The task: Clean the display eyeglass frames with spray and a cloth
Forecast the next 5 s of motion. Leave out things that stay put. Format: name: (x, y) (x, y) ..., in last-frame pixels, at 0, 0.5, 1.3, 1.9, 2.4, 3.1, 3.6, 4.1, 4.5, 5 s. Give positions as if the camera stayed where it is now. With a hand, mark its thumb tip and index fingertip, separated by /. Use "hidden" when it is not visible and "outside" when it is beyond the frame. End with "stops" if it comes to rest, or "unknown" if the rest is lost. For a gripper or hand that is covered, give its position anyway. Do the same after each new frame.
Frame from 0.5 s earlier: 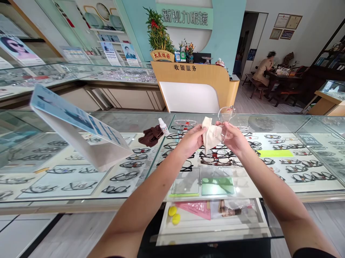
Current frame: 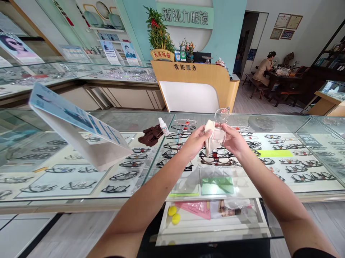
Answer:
cream cleaning cloth: (210, 135) (211, 135) (214, 136) (213, 140) (214, 139) (213, 143) (214, 141) (214, 142) (214, 142) (212, 137)
left hand: (215, 130)/(215, 127) (215, 130)/(216, 126) (214, 128)/(208, 134) (221, 139)/(214, 133) (221, 140)/(219, 137) (222, 143)/(218, 145) (221, 139)/(216, 135) (224, 150)/(220, 140) (225, 141)/(223, 141) (228, 142)/(220, 138)
right hand: (222, 123)/(216, 125) (221, 124)/(217, 127) (220, 124)/(217, 127) (220, 126)/(215, 127) (219, 126)/(214, 129) (217, 128)/(213, 132) (218, 126)/(215, 129) (217, 128)/(214, 133) (218, 126)/(213, 131) (219, 128)/(218, 133)

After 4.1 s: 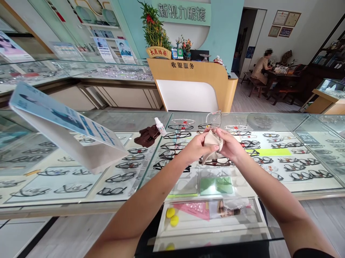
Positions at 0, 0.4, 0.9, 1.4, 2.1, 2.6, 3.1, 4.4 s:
cream cleaning cloth: (212, 143) (212, 143) (210, 138) (204, 140) (211, 138) (210, 142) (207, 143) (200, 137)
left hand: (222, 150)/(218, 140) (223, 141)/(221, 141) (226, 142)/(218, 138) (213, 128)/(209, 132) (222, 144)/(217, 135) (217, 135)/(215, 134) (210, 128)/(213, 134) (192, 118)/(198, 130)
right hand: (215, 128)/(212, 133) (216, 126)/(211, 131) (217, 128)/(216, 133) (215, 131)/(210, 132) (216, 125)/(216, 130) (217, 124)/(216, 129) (215, 127)/(215, 131) (208, 133)/(213, 138)

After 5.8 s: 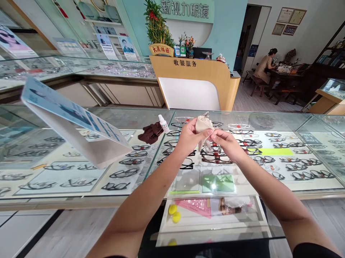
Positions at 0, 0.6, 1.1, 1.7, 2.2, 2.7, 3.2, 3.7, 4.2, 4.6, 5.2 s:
clear-framed eyeglasses: (209, 130) (208, 132) (212, 131) (210, 133) (211, 131) (212, 132) (217, 128) (222, 124) (218, 124) (209, 130) (215, 130)
cream cleaning cloth: (204, 129) (201, 140) (204, 131) (204, 139) (206, 129) (207, 128) (197, 129) (195, 132) (203, 134) (190, 127) (185, 119)
left hand: (217, 135)/(206, 126) (208, 121)/(202, 131) (209, 129)/(207, 127) (206, 120)/(201, 132) (218, 133)/(208, 128) (218, 134)/(209, 124) (189, 110)/(194, 120) (194, 112)/(197, 119) (197, 119)/(204, 112) (181, 110)/(186, 107) (216, 140)/(210, 115)
right hand: (210, 134)/(209, 140) (207, 140)/(211, 146) (212, 135)/(214, 140) (209, 137)/(212, 143) (210, 134)/(210, 141) (214, 133)/(212, 138) (222, 125)/(220, 134) (225, 123)/(223, 131) (209, 136)/(210, 137) (205, 140)/(205, 143) (220, 131)/(222, 140)

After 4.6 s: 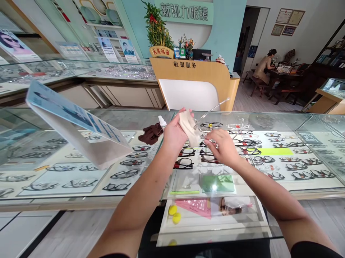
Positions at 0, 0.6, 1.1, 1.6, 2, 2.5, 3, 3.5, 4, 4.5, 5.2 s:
clear-framed eyeglasses: (208, 130) (213, 130) (207, 116) (207, 64) (216, 73) (216, 73) (219, 71) (220, 68) (219, 68) (218, 72) (216, 72)
cream cleaning cloth: (189, 128) (184, 120) (177, 111) (173, 97) (168, 80) (167, 80) (171, 82) (171, 82) (168, 78) (171, 79) (168, 77)
left hand: (180, 111)/(185, 108) (215, 140)/(209, 115) (207, 120)/(182, 96) unknown
right hand: (204, 140)/(204, 143) (218, 132)/(220, 141) (223, 126)/(227, 106) (227, 84)/(240, 48) (235, 90)/(244, 66) (235, 90)/(241, 64) (239, 89)/(249, 57) (239, 89)/(250, 53) (239, 86)/(242, 57) (239, 90)/(238, 64) (238, 91)/(234, 70)

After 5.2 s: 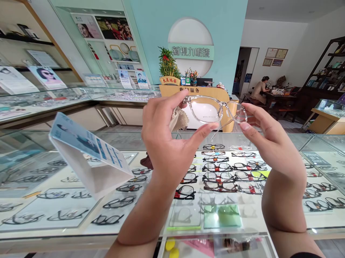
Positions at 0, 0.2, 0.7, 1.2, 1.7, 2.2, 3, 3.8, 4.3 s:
clear-framed eyeglasses: (220, 110) (219, 111) (217, 102) (217, 102) (217, 105) (216, 104) (215, 98) (215, 100) (222, 103)
cream cleaning cloth: (180, 119) (180, 119) (175, 114) (177, 113) (179, 115) (176, 113) (175, 113) (180, 114) (186, 118)
left hand: (223, 127)/(195, 94) (224, 129)/(195, 93) (201, 115)/(186, 90) (203, 115)/(188, 91) (216, 123)/(190, 90) (207, 116)/(187, 89) (203, 114)/(184, 83) (208, 113)/(176, 79) (218, 122)/(182, 86)
right hand: (239, 124)/(234, 105) (237, 125)/(231, 106) (237, 117)/(247, 85) (236, 117)/(243, 95) (236, 119)/(233, 100) (237, 118)/(235, 100) (232, 116)/(250, 80) (246, 109)/(246, 84) (258, 100)/(248, 91)

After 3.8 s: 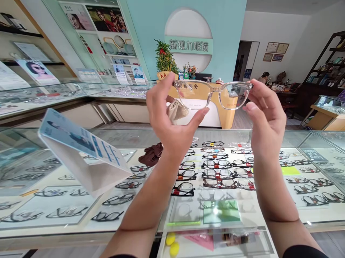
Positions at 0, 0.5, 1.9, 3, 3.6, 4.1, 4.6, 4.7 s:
clear-framed eyeglasses: (214, 95) (222, 99) (223, 101) (218, 107) (239, 119) (255, 103) (241, 149) (241, 150)
cream cleaning cloth: (177, 110) (184, 114) (187, 115) (181, 118) (211, 151) (198, 135) (179, 147) (179, 148)
left hand: (207, 109)/(172, 72) (218, 118)/(180, 80) (217, 120)/(185, 77) (217, 117)/(183, 85) (223, 108)/(224, 125) (223, 133)/(211, 124) (208, 149)/(198, 142) (207, 151)/(199, 142)
right hand: (248, 105)/(247, 78) (260, 95)/(249, 86) (266, 95)/(259, 92) (254, 100)/(244, 101) (224, 131)/(222, 112) (243, 122)/(249, 116) (244, 151)/(245, 153) (244, 152)/(244, 154)

